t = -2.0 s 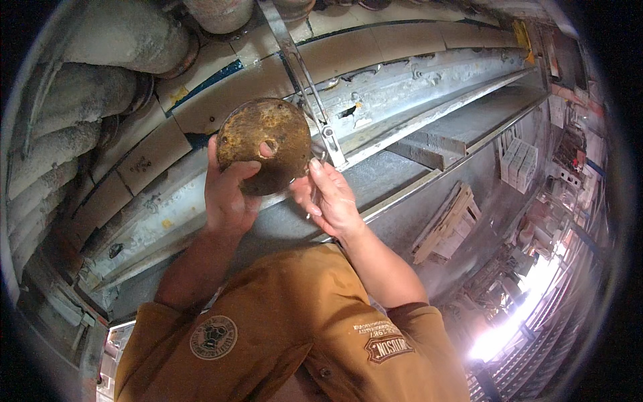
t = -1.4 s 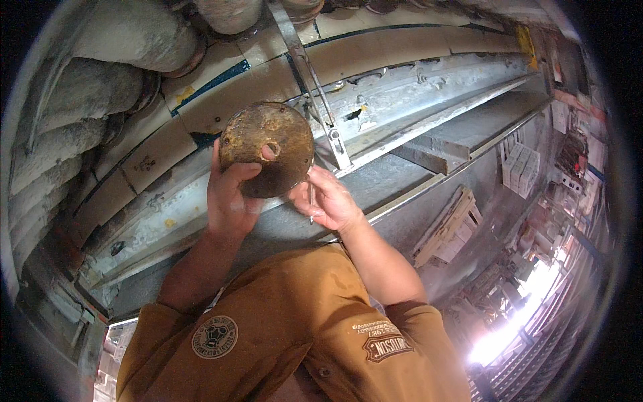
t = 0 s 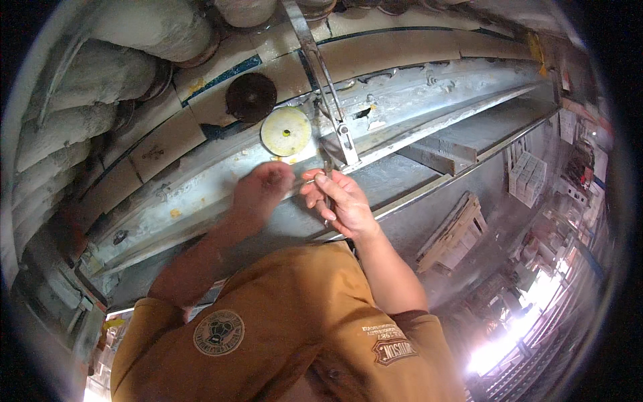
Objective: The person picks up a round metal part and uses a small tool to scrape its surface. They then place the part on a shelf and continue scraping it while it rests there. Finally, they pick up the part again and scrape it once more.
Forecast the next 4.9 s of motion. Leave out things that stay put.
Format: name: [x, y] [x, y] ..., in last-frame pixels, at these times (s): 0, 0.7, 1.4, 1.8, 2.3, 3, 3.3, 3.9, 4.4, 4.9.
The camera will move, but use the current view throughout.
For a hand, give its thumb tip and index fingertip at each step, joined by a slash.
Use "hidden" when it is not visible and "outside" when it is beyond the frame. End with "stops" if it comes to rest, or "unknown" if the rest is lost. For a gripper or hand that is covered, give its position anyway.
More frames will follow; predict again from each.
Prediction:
small steel wrench: [328, 191] [316, 194] [318, 191] [302, 206] [286, 193] [297, 190] [298, 202] [302, 210] [304, 201] [309, 196]
small metal bolt: hidden hidden [280, 194] hidden hidden hidden [287, 208] [286, 215] [286, 208] [285, 201]
left hand: [286, 178]/[286, 171] [298, 198]/[300, 202] [273, 194]/[274, 199] [265, 198]/[267, 197] [270, 194]/[273, 194] [277, 196]/[283, 198] [278, 204]/[283, 215] [278, 215]/[276, 226] [276, 211]/[277, 217] [275, 209]/[275, 206]
right hand: [323, 174]/[307, 178] [306, 199]/[296, 199] [308, 192]/[297, 186] [291, 208]/[288, 202] [285, 205]/[285, 167] [284, 210]/[288, 172] [282, 217]/[286, 203] [289, 225]/[291, 211] [290, 214]/[290, 208] [295, 208]/[293, 198]

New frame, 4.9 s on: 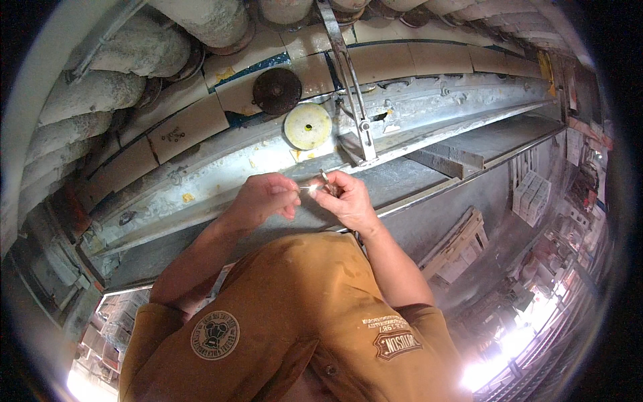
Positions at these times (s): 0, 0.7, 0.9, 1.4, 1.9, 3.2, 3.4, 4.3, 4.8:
rusty round metal disc: [277, 91] [277, 91] [277, 91] [277, 91] [277, 91] [277, 57] [276, 59] [287, 41] [288, 28]
small steel wrench: [329, 185] [329, 189] [327, 194] [322, 192] [379, 182] [411, 190] stops
left hand: [295, 194]/[295, 192] [296, 184]/[300, 183] [298, 190]/[299, 188] [297, 187]/[308, 186] [281, 130]/[284, 132] [273, 66]/[269, 51] [276, 77]/[268, 56] [263, 42]/[277, 36] [267, 30]/[277, 20]
right hand: [314, 195]/[313, 186] [315, 194]/[318, 188] [313, 200]/[316, 192] [314, 197]/[315, 184] [370, 185]/[377, 173] [403, 181]/[412, 183] stops

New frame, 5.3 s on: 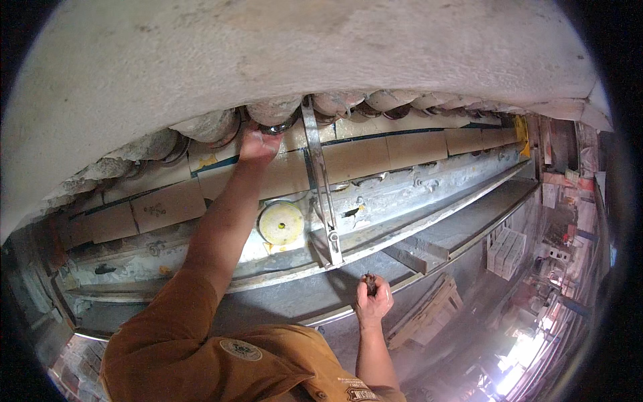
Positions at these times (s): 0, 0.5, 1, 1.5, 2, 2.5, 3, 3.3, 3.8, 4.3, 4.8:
small steel wrench: [371, 285] [370, 286] [316, 230] [292, 153] [295, 155] [289, 151] [288, 140] hidden hidden hidden hidden
left hand: [254, 110]/[263, 100] [256, 116]/[265, 105] [258, 115]/[266, 111] [256, 119]/[262, 113] [267, 127]/[275, 122] [255, 128]/[265, 123] [257, 124]/[269, 122] [251, 121]/[266, 116] [259, 120]/[270, 118] [247, 120]/[258, 117] [253, 118]/[265, 117]
right hand: [363, 282]/[371, 280] [363, 281]/[370, 279] [301, 233]/[305, 228] [283, 150]/[282, 147] [284, 152]/[287, 148] [280, 149]/[282, 144] [285, 139]/[282, 135] [283, 130]/[276, 130] [284, 126]/[280, 128] [271, 133]/[273, 123] [267, 136]/[275, 128]

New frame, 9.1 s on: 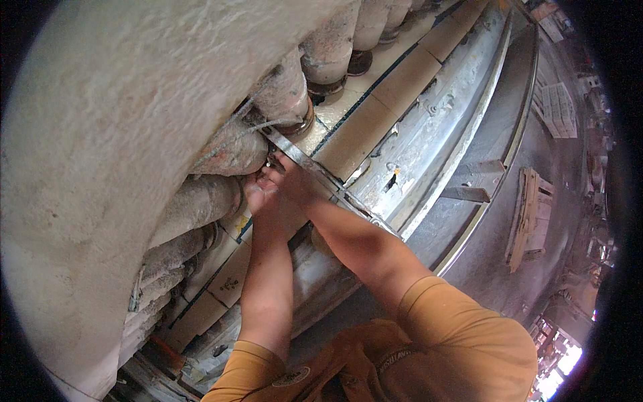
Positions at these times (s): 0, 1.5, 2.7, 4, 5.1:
right hand: [269, 170]/[270, 159] [270, 158]/[274, 165] [274, 166]/[277, 172] [273, 173]/[277, 171] [280, 185]/[279, 180]

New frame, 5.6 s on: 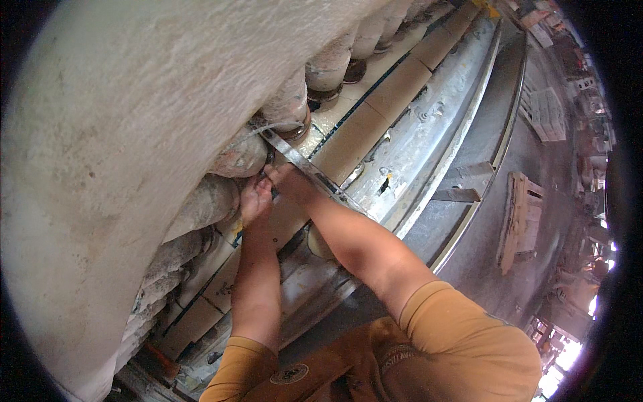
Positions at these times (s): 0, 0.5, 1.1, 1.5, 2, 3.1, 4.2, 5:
small steel wrench: [273, 189] [270, 187] [271, 173] [274, 172] [272, 173] stops
right hand: [274, 178]/[276, 173] [264, 186]/[268, 198] [265, 175]/[268, 169] stops

